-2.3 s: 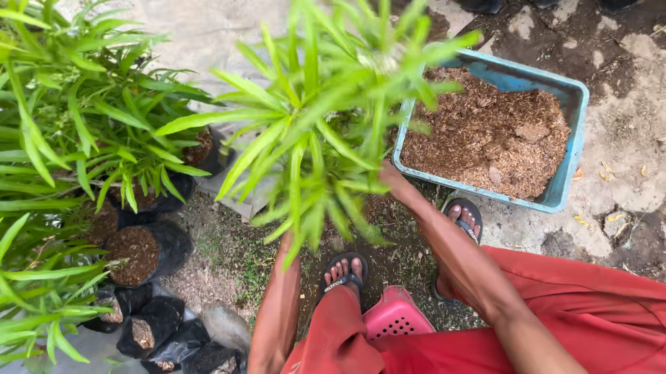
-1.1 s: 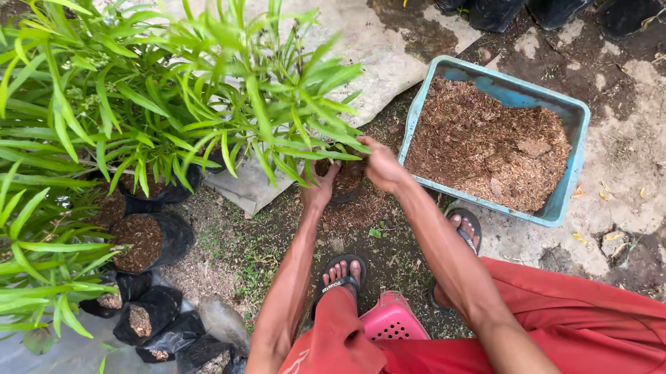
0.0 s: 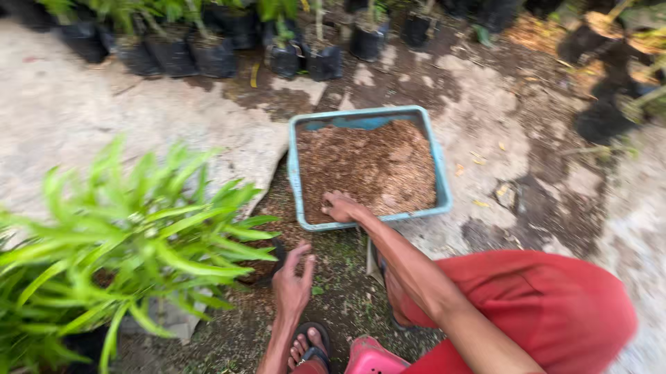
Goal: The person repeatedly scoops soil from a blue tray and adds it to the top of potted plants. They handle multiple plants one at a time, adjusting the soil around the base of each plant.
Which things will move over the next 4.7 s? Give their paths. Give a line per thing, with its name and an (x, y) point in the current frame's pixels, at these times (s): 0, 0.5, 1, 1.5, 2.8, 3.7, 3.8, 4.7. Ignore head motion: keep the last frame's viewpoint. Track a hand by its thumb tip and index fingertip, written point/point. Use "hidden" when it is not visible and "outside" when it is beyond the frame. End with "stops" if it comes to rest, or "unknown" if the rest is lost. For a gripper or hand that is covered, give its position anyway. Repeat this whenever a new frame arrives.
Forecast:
bushy green plant in black polybag: (161, 244) (188, 226) (195, 213) (208, 212) (240, 253) (221, 223) (215, 225) (203, 229)
left hand: (308, 258)/(304, 247) (252, 274)/(233, 274) (228, 250)/(221, 242) (221, 261)/(221, 252) (249, 275)/(240, 264) (239, 276)/(237, 269) (236, 276)/(235, 269) (250, 272)/(244, 269)
right hand: (320, 209)/(321, 199) (302, 192)/(296, 192) (247, 233)/(243, 212) (265, 233)/(258, 221) (259, 233)/(257, 221) (275, 245)/(270, 230) (274, 250)/(271, 234) (263, 249)/(258, 240)

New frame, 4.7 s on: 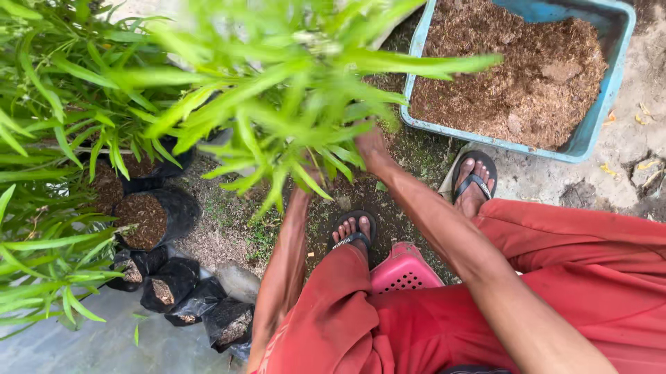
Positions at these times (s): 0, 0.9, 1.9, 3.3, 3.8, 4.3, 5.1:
bushy green plant in black polybag: (302, 99) (340, 85) (337, 82) (283, 93) (304, 94) (318, 92) (342, 76)
left hand: (327, 161)/(321, 156) (325, 160)/(329, 169) (327, 166)/(331, 168) (329, 133)/(324, 126) (322, 142)/(314, 130) (327, 156)/(326, 145) (338, 148)/(326, 140)
right hand: (348, 144)/(346, 134) (361, 143)/(356, 132) (353, 138)/(355, 125) (357, 112)/(354, 107) (351, 103)/(348, 106) (365, 133)/(366, 125) (442, 125)/(435, 124)

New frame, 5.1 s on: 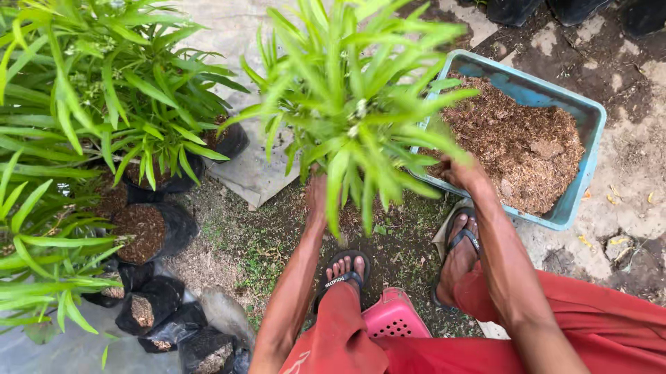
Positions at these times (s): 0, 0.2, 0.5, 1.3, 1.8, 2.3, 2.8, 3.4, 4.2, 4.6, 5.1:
bushy green plant in black polybag: (354, 109) (345, 110) (351, 104) (337, 122) (230, 166) (149, 180) (121, 190) stops
tall green plant in black polybag: (510, 10) (510, 10) (510, 10) (510, 10) (510, 10) (510, 10) (510, 10) (510, 10) outside outside outside
left hand: (347, 179)/(336, 169) (349, 165)/(341, 159) (343, 170)/(328, 142) (345, 191)/(349, 202) (295, 229)/(299, 232) (208, 246)/(218, 241) (216, 239)/(218, 230) (350, 171)/(338, 154) (344, 152)/(318, 126) (343, 146)/(321, 118) (351, 155)/(347, 145)
right hand: (446, 167)/(439, 165) (453, 163)/(451, 160) (377, 155)/(375, 146) (362, 186)/(366, 174) (323, 218)/(326, 226) (320, 229)/(323, 235) (334, 218)/(335, 220) (495, 47)/(486, 54) outside outside (426, 71)/(416, 74)

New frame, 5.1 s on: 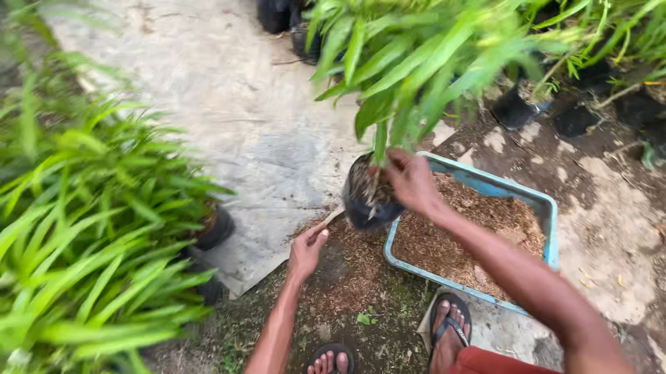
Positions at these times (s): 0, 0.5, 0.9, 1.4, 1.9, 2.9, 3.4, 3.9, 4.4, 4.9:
tall green plant in black polybag: (401, 109) (359, 181) (339, 165) (335, 172) (341, 167) (430, 296) (395, 320) (402, 336) (397, 330) (396, 330)
left hand: (326, 233)/(323, 223) (322, 249)/(312, 249) (314, 250)/(315, 257) (316, 255)/(309, 265) (315, 224)/(318, 218) (348, 258)/(352, 244) (335, 268)/(338, 258) (339, 276)/(338, 258) (338, 270)/(348, 256) (337, 268)/(349, 250)
right hand: (384, 166)/(377, 167) (340, 247)/(340, 242) (346, 284)/(341, 275) (356, 252)/(370, 245) (330, 208)/(333, 197) (356, 262)/(355, 239) (343, 269)/(343, 239) (355, 275)/(348, 244) (350, 256)/(348, 245) (350, 259)/(349, 239)

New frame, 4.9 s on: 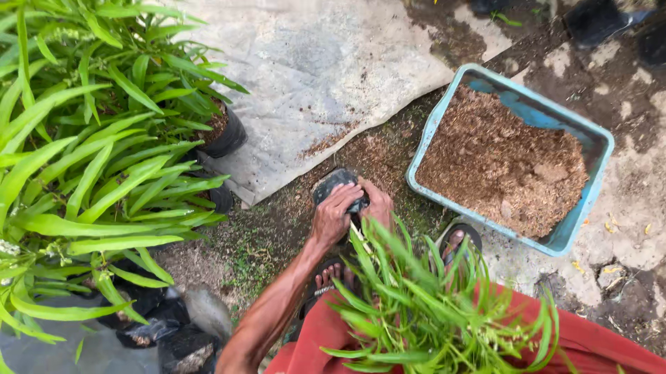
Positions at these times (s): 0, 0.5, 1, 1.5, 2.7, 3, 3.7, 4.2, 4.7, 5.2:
tall green plant in black polybag: (406, 275) (434, 261) (437, 259) (438, 203) (396, 106) (411, 120) (396, 106) (396, 97) (399, 117) (323, 89)
left hand: (346, 206)/(361, 189) (340, 209)/(349, 187) (335, 203)/(340, 180) (329, 199)/(324, 207) (328, 189)/(333, 203) (344, 196)/(346, 207) (332, 196)/(332, 209) (340, 176)/(330, 161) (345, 175)/(342, 161) (339, 179)/(331, 162)
right hand: (361, 197)/(361, 177) (363, 208)/(370, 172) (346, 196)/(357, 168) (361, 195)/(388, 175) (357, 179)/(360, 178) (361, 182)/(361, 178) (358, 181)/(382, 157) (358, 206)/(359, 200) (362, 213)/(382, 173) (382, 205)/(372, 185)

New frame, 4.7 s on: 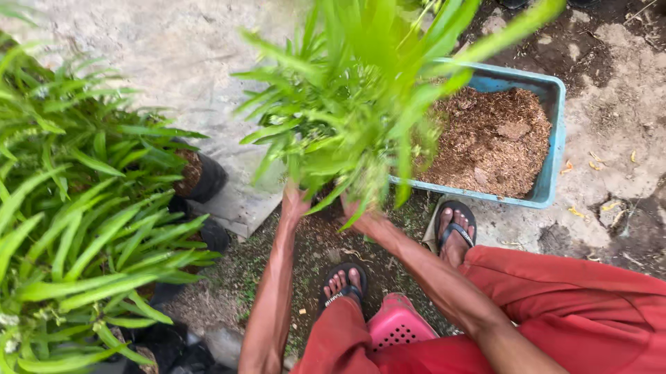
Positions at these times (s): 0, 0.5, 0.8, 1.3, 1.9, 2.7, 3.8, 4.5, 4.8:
tall green plant in black polybag: (338, 119) (260, 117) (275, 137) (310, 117) (301, 133) (292, 120) (262, 120) (281, 151) (301, 135)
left hand: (309, 188)/(303, 176) (305, 193)/(293, 180) (316, 193)/(307, 182) (322, 181)/(314, 169) (313, 177)/(303, 161) (312, 187)/(300, 172) (298, 194)/(288, 187) (303, 203)/(297, 193) (306, 198)/(298, 184)
right hand: (335, 217)/(337, 175) (350, 204)/(334, 189) (358, 203)/(342, 200) (446, 134)/(454, 134) (420, 136)/(417, 114) (440, 132)/(430, 127) (337, 182)/(328, 171) (329, 202)/(327, 194) (326, 209)/(327, 197)

